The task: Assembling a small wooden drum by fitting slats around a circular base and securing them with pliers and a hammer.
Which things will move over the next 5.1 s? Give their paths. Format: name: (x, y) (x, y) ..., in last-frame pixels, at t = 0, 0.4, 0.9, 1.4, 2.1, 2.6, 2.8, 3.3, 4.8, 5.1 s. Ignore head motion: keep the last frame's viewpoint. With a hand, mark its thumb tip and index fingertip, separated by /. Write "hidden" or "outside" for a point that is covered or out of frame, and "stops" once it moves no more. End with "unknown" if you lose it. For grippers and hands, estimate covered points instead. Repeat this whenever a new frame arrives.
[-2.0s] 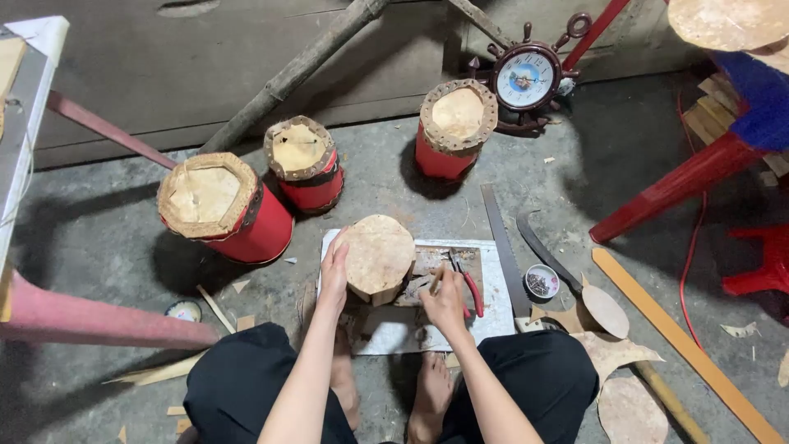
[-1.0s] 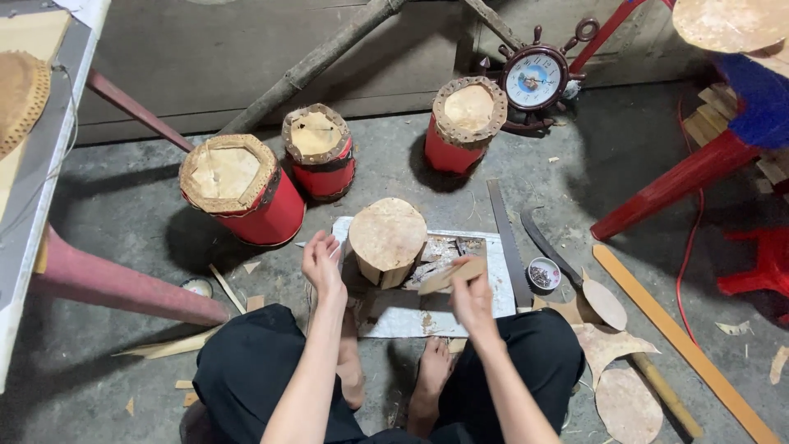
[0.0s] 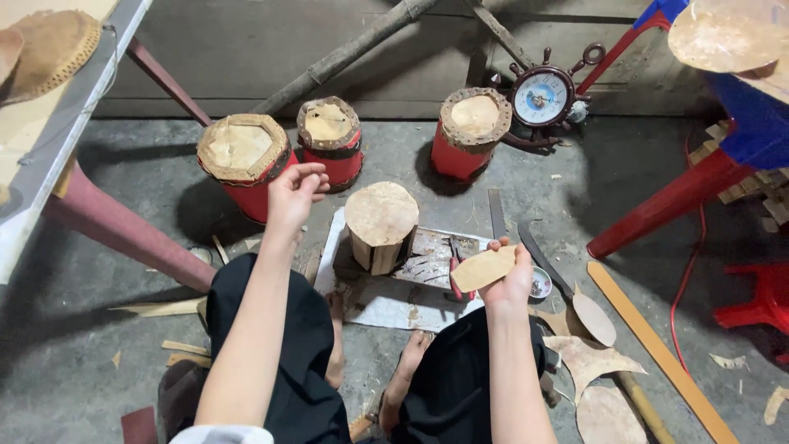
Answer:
flat wooden slat: (483, 269) (498, 266) (482, 257) (466, 258) (416, 258) (421, 260) (419, 263) (407, 261) (425, 265) (427, 266)
left hand: (315, 178)/(321, 167) (334, 200)/(339, 189) (329, 243)/(336, 229) (331, 254)/(340, 238) (335, 236)/(343, 226) (335, 233)/(344, 224) (351, 254)/(358, 253) (366, 287)/(372, 278) (354, 261)/(340, 245) (342, 242)/(339, 245)
right hand: (521, 242)/(507, 239) (523, 238)/(514, 231) (539, 244)/(515, 234) (469, 232)/(477, 236) (406, 256)/(416, 249) (425, 250)/(424, 242) (434, 239)/(426, 236) (424, 240)/(423, 231) (410, 261)/(424, 256) (409, 262)/(423, 258)

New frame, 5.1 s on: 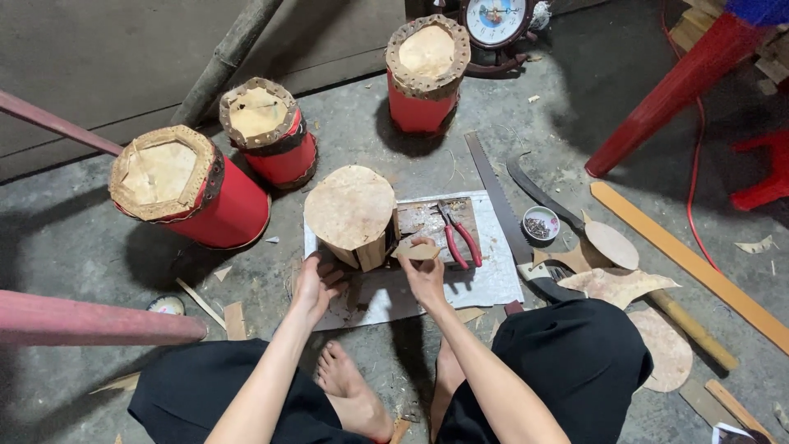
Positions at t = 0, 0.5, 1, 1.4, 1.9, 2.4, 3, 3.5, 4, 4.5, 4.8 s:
wooden slatted drum body: (353, 216) (353, 216) (351, 217) (348, 217) (346, 217) (348, 225) (348, 225) (349, 227) (339, 237) (340, 250) (346, 250)
flat wooden slat: (418, 252) (417, 231) (398, 248) (387, 246) (387, 249) (394, 253) (414, 248) (400, 250) (398, 254) (400, 258) (404, 259)
left hand: (316, 255)/(315, 256) (314, 248)/(295, 226) (355, 255)/(354, 239) (351, 258)/(354, 244) (349, 259)/(354, 245) (295, 233)/(286, 219) (290, 224)/(297, 225) (293, 216)/(314, 216) (280, 207)/(313, 214) (276, 208)/(300, 233) (290, 206)/(309, 231)
right hand: (397, 254)/(412, 243) (402, 248)/(404, 235) (376, 251)/(387, 229) (369, 255)/(371, 241) (362, 252)/(367, 245) (377, 254)/(378, 247) (404, 237)/(403, 220) (390, 247)/(394, 223) (380, 248)/(380, 223) (383, 251)/(379, 233) (384, 252)/(384, 238)

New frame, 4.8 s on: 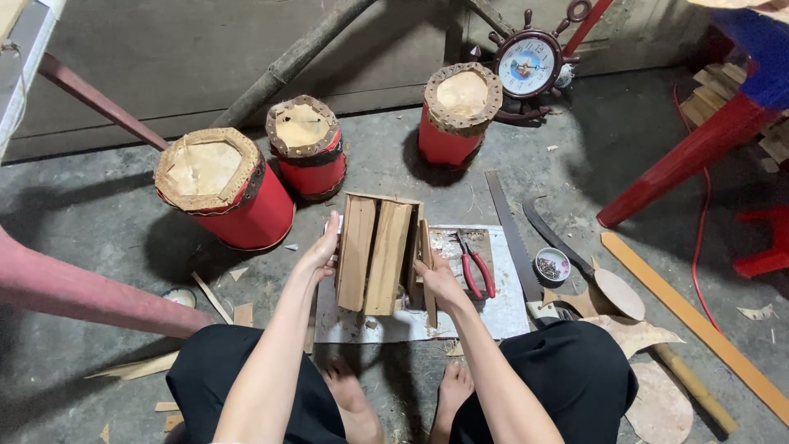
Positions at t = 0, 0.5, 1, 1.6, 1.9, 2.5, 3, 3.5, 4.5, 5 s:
wooden slatted drum body: (376, 254) (374, 247) (383, 242) (395, 243) (404, 241) (382, 233) stops
flat wooden slat: (428, 271) (421, 278) (412, 286) (416, 289) (420, 290) (415, 260) (419, 253) (408, 251) (402, 247) (401, 246)
left hand: (332, 205)/(340, 233) (350, 208)/(343, 228) (379, 219)/(359, 220) (400, 231)/(371, 223) (408, 235)/(376, 221) (365, 215)/(347, 215) (356, 214)/(348, 217) stops
right hand: (410, 261)/(410, 249) (405, 268)/(404, 271) (407, 272)/(409, 269) (416, 280)/(420, 267) (422, 272)/(425, 267) (411, 260)/(422, 240) (424, 251)/(426, 241) (403, 248)/(421, 240) (390, 248)/(414, 235) (390, 248)/(413, 234)

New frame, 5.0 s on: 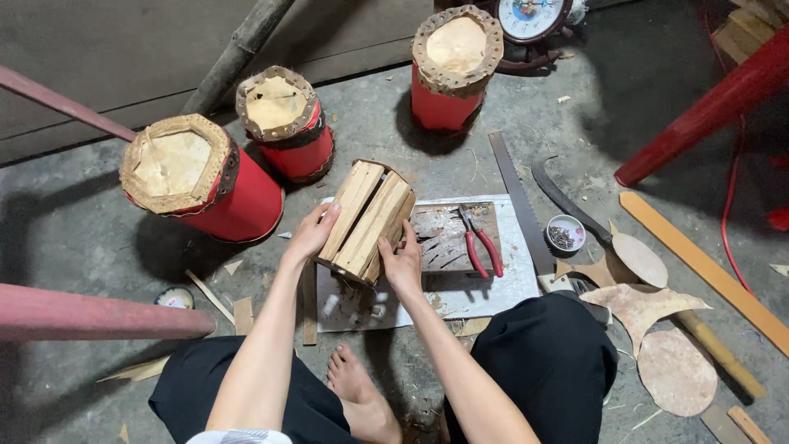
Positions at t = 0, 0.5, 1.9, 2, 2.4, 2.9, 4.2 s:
wooden slatted drum body: (366, 222) (365, 221) (365, 221) (364, 222) (364, 221) (364, 222) (389, 229)
left hand: (339, 204)/(334, 206) (338, 203)/(333, 204) (337, 204)/(330, 206) (336, 204)/(331, 206) (337, 204)/(331, 206) (339, 207)/(331, 207) (375, 226)/(354, 215)
right hand: (379, 239)/(404, 220) (383, 241)/(406, 221) (379, 248)/(401, 222) (380, 248)/(403, 222) (381, 247)/(403, 222) (379, 246)/(403, 222) (411, 260)/(415, 262)

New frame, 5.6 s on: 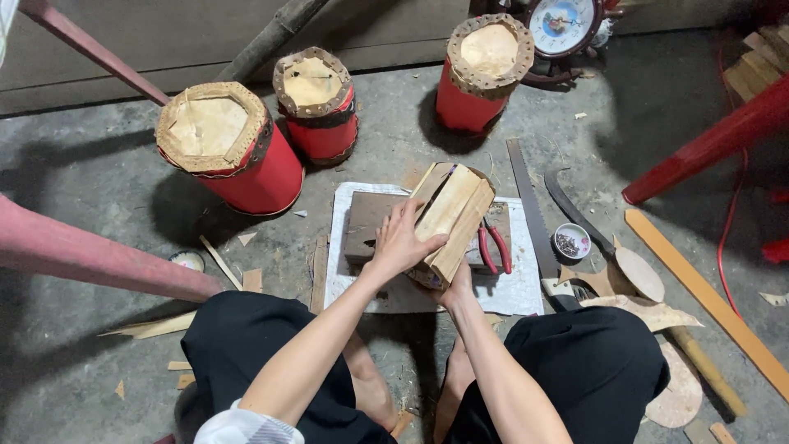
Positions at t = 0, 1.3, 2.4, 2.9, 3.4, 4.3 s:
wooden slatted drum body: (446, 223) (408, 195) (412, 196) (411, 191) (407, 185) (412, 189)
left hand: (448, 239)/(424, 203) (420, 206)/(389, 183) (424, 204)/(381, 183) (420, 188)/(374, 182) (412, 174)/(373, 182) (421, 188)/(374, 187)
right hand: (458, 247)/(437, 251) (445, 222)/(435, 237) (456, 216)/(433, 237) (457, 221)/(430, 233) (422, 252)/(419, 247) (418, 261)/(419, 253)

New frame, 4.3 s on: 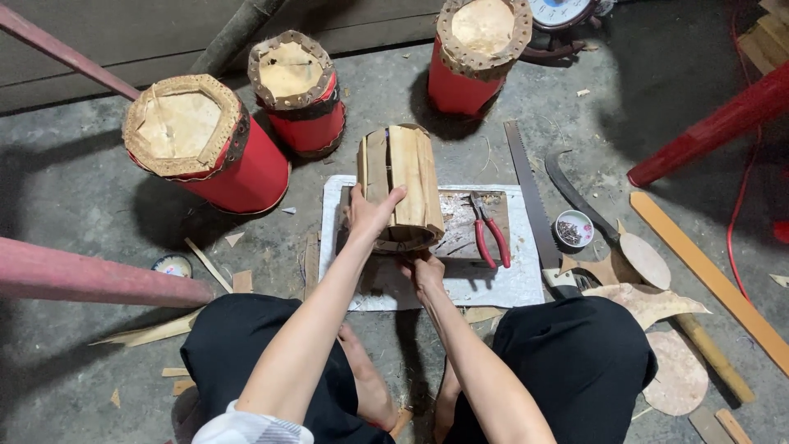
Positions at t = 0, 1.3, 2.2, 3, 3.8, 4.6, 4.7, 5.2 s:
right hand: (411, 258)/(413, 248) (410, 259)/(416, 256) (408, 260)/(406, 266) (413, 263)/(419, 263) (406, 274)/(415, 257) (460, 287)/(444, 263) (636, 280)/(635, 236) (529, 362)/(549, 356)

